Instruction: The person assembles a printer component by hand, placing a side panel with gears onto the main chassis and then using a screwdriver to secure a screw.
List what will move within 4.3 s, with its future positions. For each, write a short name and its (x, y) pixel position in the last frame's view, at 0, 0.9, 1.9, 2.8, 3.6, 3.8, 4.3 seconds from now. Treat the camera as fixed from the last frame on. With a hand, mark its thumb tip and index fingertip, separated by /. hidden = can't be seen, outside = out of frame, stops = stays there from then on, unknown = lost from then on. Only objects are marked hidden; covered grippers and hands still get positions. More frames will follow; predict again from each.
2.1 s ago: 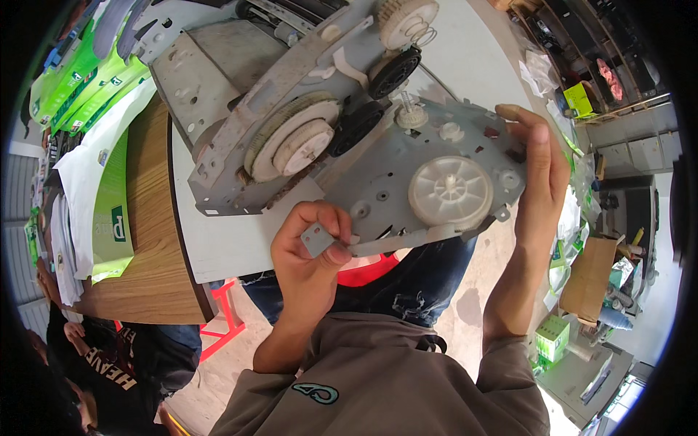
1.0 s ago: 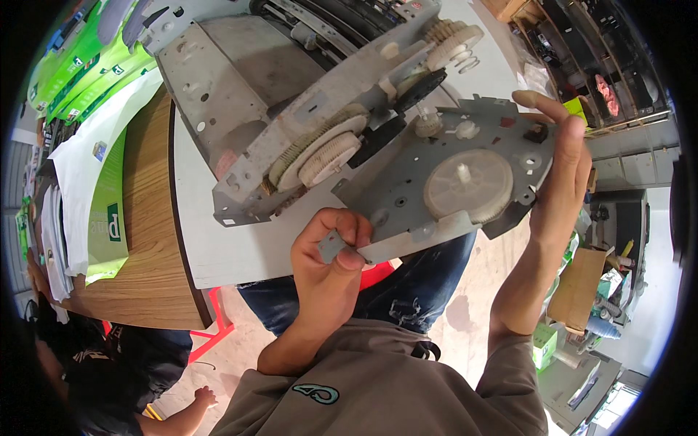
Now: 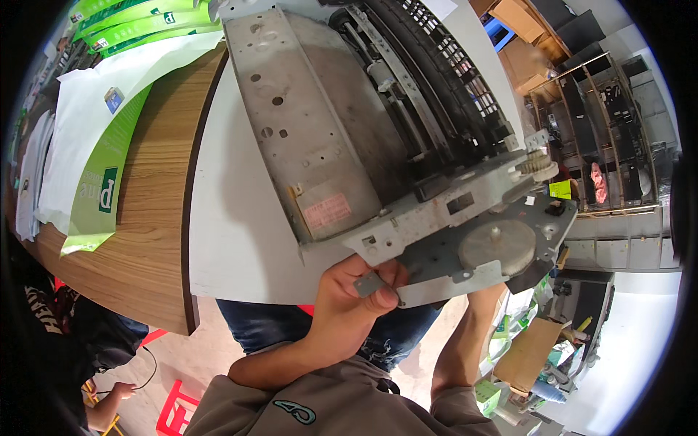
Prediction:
gray metal side panel with gears: (474, 245) (473, 257) (464, 264) (380, 333) (382, 286) stops
left hand: (392, 300)/(387, 283) (380, 303)/(374, 282) (378, 314)/(368, 294) (330, 378)/(330, 367) (284, 382)/(246, 356) (222, 387)/(210, 376) (227, 344)/(221, 342)
right hand: (459, 269)/(481, 237) (473, 240)/(488, 209) (511, 250)/(521, 215) (521, 325)/(532, 303) (198, 240)/(196, 231) (190, 215)/(188, 205) (218, 286)/(214, 272)

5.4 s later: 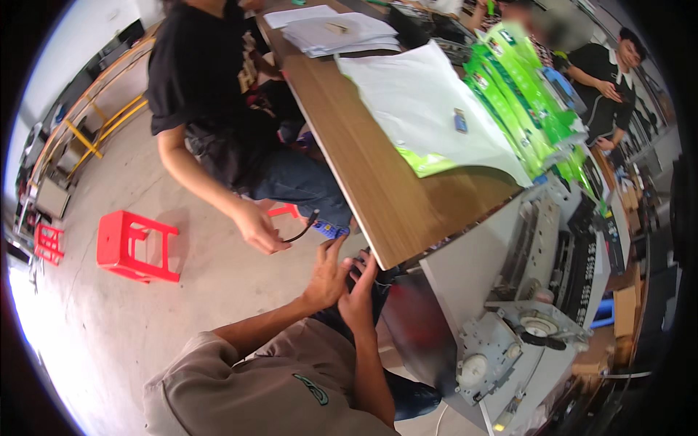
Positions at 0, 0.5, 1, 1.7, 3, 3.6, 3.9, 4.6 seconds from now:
gray metal side panel with gears: (486, 355) (486, 355) (486, 355) (486, 355) (486, 355) (486, 355) (486, 355) (520, 363)
left hand: (354, 263)/(344, 238) (287, 263)/(290, 258) (388, 298)/(397, 286) (433, 270)/(446, 234) (438, 274)/(461, 243) (450, 289)/(453, 282) (433, 317)/(460, 310) (482, 309)/(494, 294)
right hand: (334, 276)/(370, 252) (281, 288)/(270, 267) (536, 399)/(568, 363) (399, 328)/(451, 292) (407, 326)/(461, 307) (492, 423)/(502, 419) (452, 406)/(478, 401) (527, 397)/(546, 401)

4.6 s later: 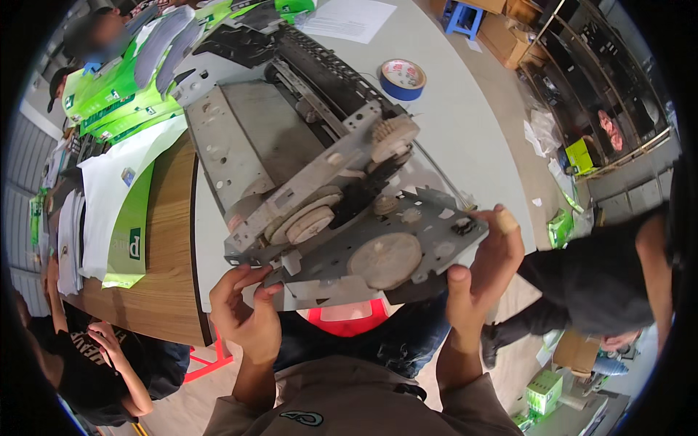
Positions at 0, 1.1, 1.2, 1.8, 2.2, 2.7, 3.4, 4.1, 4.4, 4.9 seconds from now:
gray metal side panel with gears: (376, 253) (365, 230) (367, 226) (354, 216) (351, 214) (351, 214) (348, 215) (345, 203) stops
left hand: (265, 280)/(243, 267) (272, 271)/(259, 273) (270, 267)/(255, 270) (261, 264)/(233, 267) (258, 259)/(228, 261) (259, 260)/(227, 269) (251, 261)/(224, 263) (250, 256)/(221, 249) (251, 255)/(223, 247) (251, 257)/(229, 244)
right hand: (446, 272)/(499, 210) (448, 179)/(471, 148) (457, 175)/(481, 145) (448, 159)/(477, 133) (444, 161)/(469, 137) (446, 158)/(469, 138) (431, 159)/(457, 137) (418, 149)/(451, 126) (415, 152)/(447, 130) (417, 160)/(448, 136)

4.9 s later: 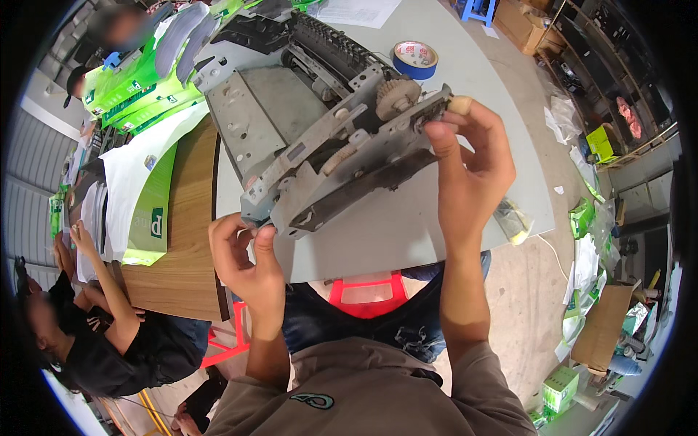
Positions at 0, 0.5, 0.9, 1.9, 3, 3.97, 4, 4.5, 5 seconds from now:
gray metal side panel with gears: (360, 169) (364, 173) (362, 174) (366, 169) (376, 183) (438, 194) (437, 197) (423, 191) (408, 200)
left hand: (267, 225)/(246, 213) (276, 223)/(252, 213) (276, 221)/(256, 213) (282, 222)/(260, 214) (298, 232)/(266, 220) (301, 262)/(271, 245) (302, 260)/(272, 246) (297, 250)/(271, 240) (295, 258)/(252, 237)
right hand: (423, 122)/(453, 101) (436, 130)/(468, 104) (441, 121)/(472, 97) (439, 117)/(455, 99) (455, 131)/(481, 107) (445, 126)/(471, 114) (444, 126)/(469, 113) (459, 126)/(471, 111) (471, 150)/(490, 131)

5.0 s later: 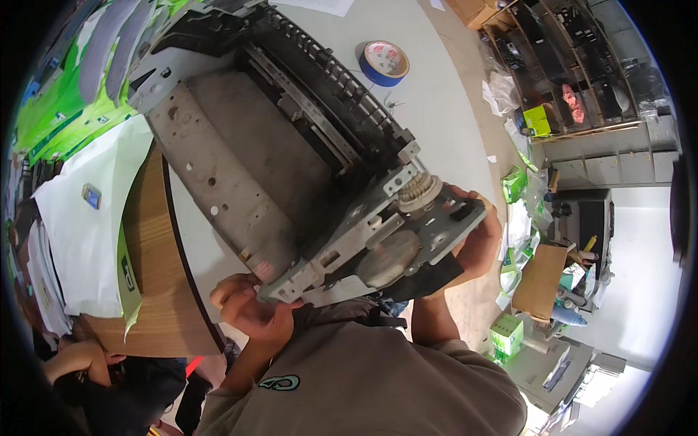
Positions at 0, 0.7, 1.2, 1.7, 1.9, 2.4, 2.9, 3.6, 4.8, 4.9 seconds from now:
gray metal side panel with gears: (401, 256) (423, 287) (425, 287) (377, 252) (377, 253) (378, 243) (368, 249) (366, 247) (366, 235) (364, 236)
left hand: (285, 292)/(247, 290) (344, 333)/(325, 310) (337, 331)/(323, 320) (280, 300)/(263, 297) (276, 301)/(256, 297) (281, 291)/(260, 291) (272, 293)/(244, 292) (279, 284)/(256, 278) (266, 279)/(250, 284) (267, 279)/(249, 283)
right hand: (463, 228)/(473, 194) (474, 257)/(479, 233) (488, 264)/(493, 237) (453, 209)/(465, 186) (457, 205)/(473, 181) (462, 189)/(476, 166) (461, 202)/(471, 177) (451, 204)/(453, 190) (444, 194)/(456, 177) (441, 196)/(453, 178)

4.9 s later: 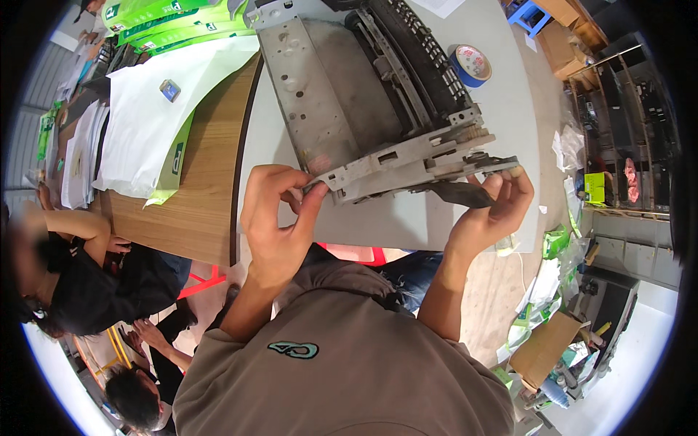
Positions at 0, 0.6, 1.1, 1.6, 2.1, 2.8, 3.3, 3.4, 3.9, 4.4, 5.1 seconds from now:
gray metal side panel with gears: (423, 177) (429, 220) (451, 227) (447, 200) (446, 205) (437, 226) (437, 229) (437, 230) (434, 223) (414, 179) (415, 169)
left hand: (320, 188)/(306, 178) (330, 228)/(321, 218) (340, 228)/(334, 222) (345, 225)/(342, 215) (338, 225)/(338, 218) (336, 224)/(331, 223) (343, 238)/(340, 232) (343, 236)/(341, 231) (337, 226)/(339, 218) (327, 203)/(308, 197) (340, 191)/(315, 174)
right hand: (496, 172)/(510, 164) (501, 203)/(516, 195) (511, 221)/(525, 209) (527, 207)/(535, 190) (541, 224)/(542, 193) (513, 229)/(516, 208) (509, 232)/(515, 214) (507, 233)/(518, 216) (501, 214)/(518, 201) (501, 163)/(511, 151) (497, 158)/(500, 141)

